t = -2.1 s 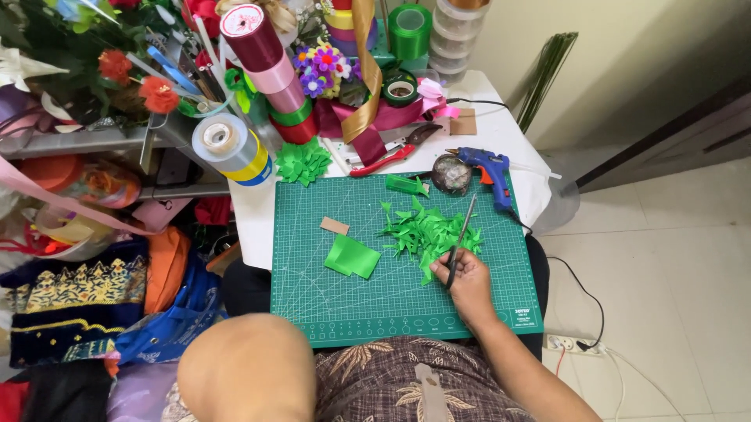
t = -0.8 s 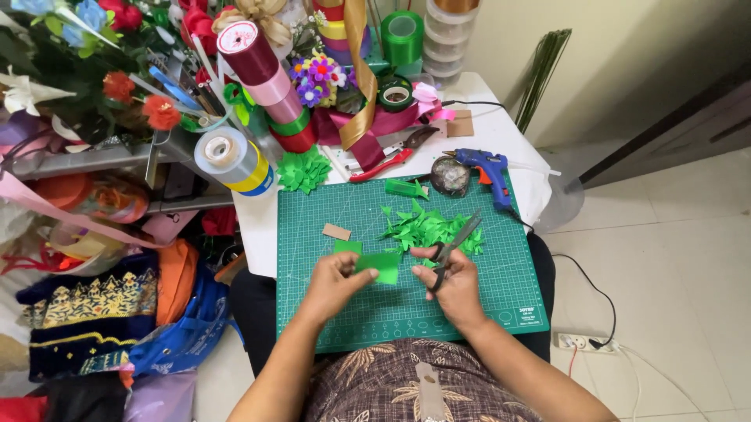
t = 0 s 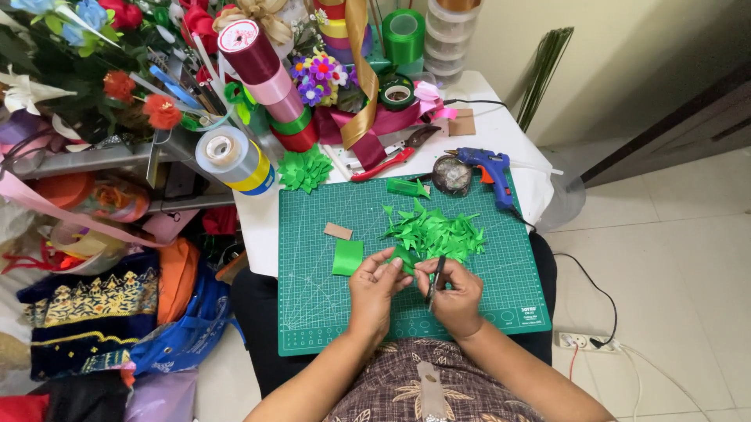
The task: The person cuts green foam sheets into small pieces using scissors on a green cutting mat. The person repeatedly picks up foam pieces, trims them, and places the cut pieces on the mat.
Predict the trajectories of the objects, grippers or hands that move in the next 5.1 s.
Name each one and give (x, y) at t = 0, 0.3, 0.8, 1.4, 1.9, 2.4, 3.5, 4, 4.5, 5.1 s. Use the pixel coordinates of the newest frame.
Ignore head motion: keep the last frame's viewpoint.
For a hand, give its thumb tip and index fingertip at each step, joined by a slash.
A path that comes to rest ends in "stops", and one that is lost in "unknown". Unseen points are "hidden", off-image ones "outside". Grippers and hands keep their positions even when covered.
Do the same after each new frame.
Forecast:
black-handled scissors: (437, 279) (436, 279) (435, 281) (443, 242) (450, 239) (444, 243) (445, 247) (442, 271) (427, 288) (418, 300)
green sheet piece: (402, 260) (405, 260) (404, 260) (409, 268) (413, 274) (414, 279) (414, 280) (414, 282) (409, 277) (408, 278)
left hand: (397, 261)/(395, 252) (398, 260)/(387, 242) (405, 266)/(380, 241) (408, 271)/(385, 234) (411, 277)/(390, 236) (413, 283)/(397, 243) (410, 280)/(409, 272) (410, 278)/(410, 268) (401, 274)/(400, 254) (401, 271)/(397, 255)
right hand: (413, 267)/(422, 271) (413, 266)/(422, 269) (410, 271)/(421, 273) (416, 274)/(426, 267) (419, 271)/(429, 263) (417, 279)/(427, 269) (418, 273)/(428, 262) (418, 273)/(427, 265) (408, 282)/(414, 278) (408, 289)/(413, 286)

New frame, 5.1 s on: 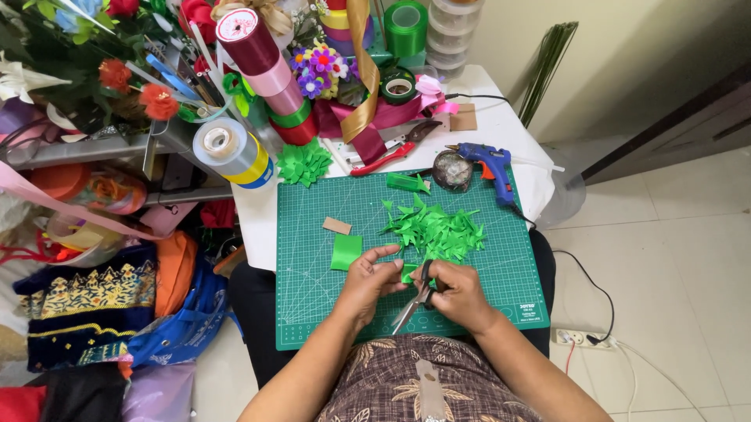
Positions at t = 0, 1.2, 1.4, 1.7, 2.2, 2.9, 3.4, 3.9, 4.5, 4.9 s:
black-handled scissors: (418, 297) (445, 240) (435, 252) (429, 255) (432, 247) (442, 242) (449, 239) stops
left hand: (401, 267)/(397, 250) (412, 277)/(401, 249) (415, 275)/(404, 249) (408, 273)/(401, 250) (411, 271)/(403, 248) (409, 275)/(398, 246) stops
right hand: (408, 285)/(413, 282) (416, 274)/(426, 264) (412, 274)/(422, 265) (408, 277)/(417, 266) (409, 281)/(417, 272) (413, 276)/(423, 267) stops

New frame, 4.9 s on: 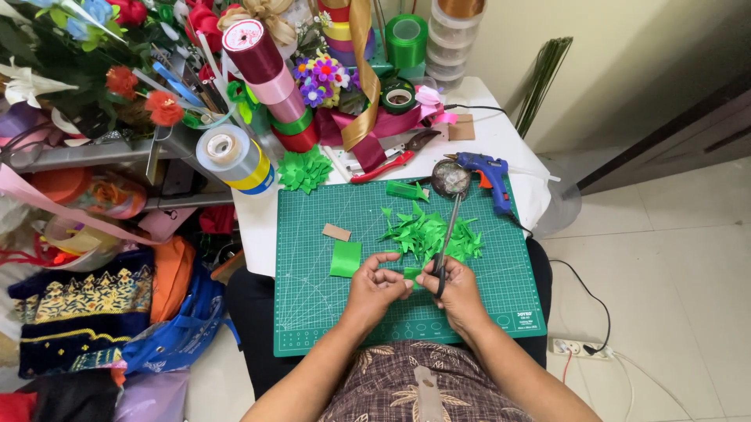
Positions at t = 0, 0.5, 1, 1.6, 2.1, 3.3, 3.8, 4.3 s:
black-handled scissors: (446, 245) (443, 247) (447, 244) (437, 250) (426, 289) (425, 293) (426, 292) (449, 244)
left hand: (411, 284)/(398, 257) (408, 280)/(395, 255) (408, 278)/(393, 251) (407, 273)/(391, 247) (401, 266)/(388, 240) (407, 267)/(395, 245) (408, 264)/(396, 243) (412, 261)/(397, 242)
right hand: (415, 277)/(426, 270) (413, 279)/(423, 272) (415, 279)/(425, 270) (409, 284)/(419, 276) (416, 313)/(419, 310) (415, 316)/(432, 319) (416, 310)/(435, 321) (414, 279)/(426, 270)

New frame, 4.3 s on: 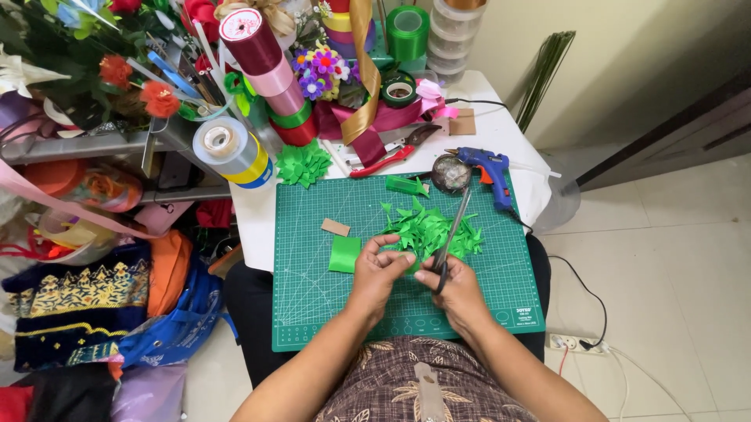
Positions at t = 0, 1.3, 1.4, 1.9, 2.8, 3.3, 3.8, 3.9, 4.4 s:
black-handled scissors: (449, 240) (469, 240) (465, 244) (451, 240) (434, 254) (412, 283) stops
green sheet piece: (412, 263) (422, 255) (421, 257) (413, 278) (402, 255) (391, 242) stops
left hand: (412, 257)/(398, 238) (424, 269)/(399, 233) (419, 262)/(395, 233) (412, 282)/(403, 233) (406, 257)/(382, 222) (391, 242)/(366, 212) stops
right hand: (414, 275)/(426, 266) (426, 257)/(438, 254) (423, 258)/(437, 254) (416, 275)/(425, 264) (413, 279)/(418, 272) (399, 308)/(398, 300) stops

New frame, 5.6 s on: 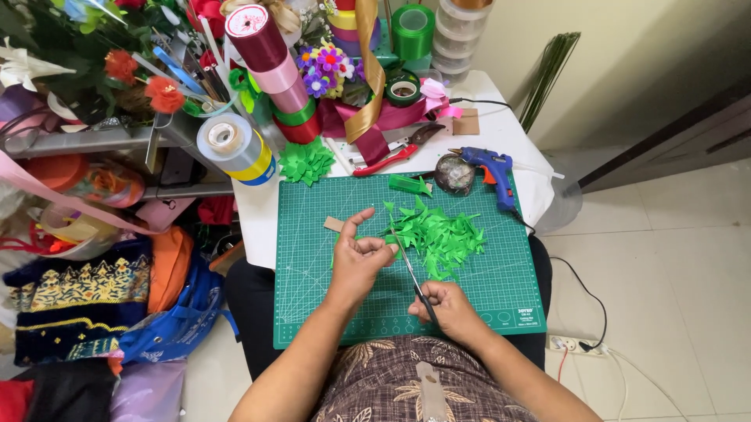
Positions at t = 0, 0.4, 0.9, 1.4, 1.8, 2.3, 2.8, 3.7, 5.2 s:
black-handled scissors: (417, 285) (417, 288) (418, 289) (419, 288) (422, 283) (423, 283) (447, 246) (457, 236) (420, 265)
green sheet piece: (392, 241) (390, 244) (392, 244) (395, 251) (404, 255) (402, 255) (412, 254) (417, 247) (404, 228)
left hand: (395, 249)/(373, 211) (392, 252)/(374, 213) (394, 252)/(374, 213) (394, 249)/(374, 212) (404, 253)/(384, 213) (403, 251)/(386, 211) (416, 259)/(403, 212) (415, 252)/(384, 220) (406, 232)/(370, 204)
right hand: (406, 308)/(416, 308) (406, 311)/(417, 312) (406, 310)/(417, 311) (407, 312)/(417, 310) (410, 306)/(421, 306) (413, 305)/(425, 309) (428, 269)/(422, 275) (420, 249)/(432, 246) (402, 288)/(407, 287)

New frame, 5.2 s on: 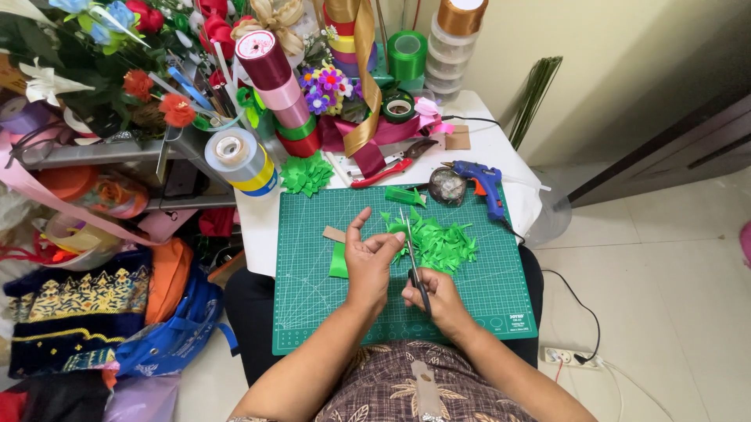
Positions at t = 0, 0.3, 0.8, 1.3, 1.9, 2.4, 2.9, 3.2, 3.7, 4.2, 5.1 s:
black-handled scissors: (415, 268) (415, 268) (415, 271) (414, 275) (416, 274) (421, 278) (422, 277) (423, 278) (424, 279) (430, 268) (453, 256)
green sheet piece: (400, 233) (399, 232) (397, 232) (395, 231) (401, 238) (403, 243) (405, 246) (405, 246) (403, 248) (395, 237) (417, 257)
left hand: (402, 236)/(368, 211) (401, 235)/(367, 210) (400, 236)/(367, 210) (396, 233)/(364, 210) (402, 240)/(370, 209) (404, 244)/(377, 209) (406, 250)/(385, 208) (405, 249)/(388, 204) (403, 251)/(390, 202) (398, 236)/(388, 211) (413, 249)/(417, 248)
right hand: (399, 290)/(403, 290) (399, 289)/(406, 291) (399, 290)/(408, 293) (400, 294)/(408, 296) (404, 295)/(412, 296) (410, 300)/(420, 302) (410, 299)/(420, 299) (413, 300)/(424, 301) (413, 302)/(426, 304) (415, 288)/(421, 293) (419, 265)/(432, 255)

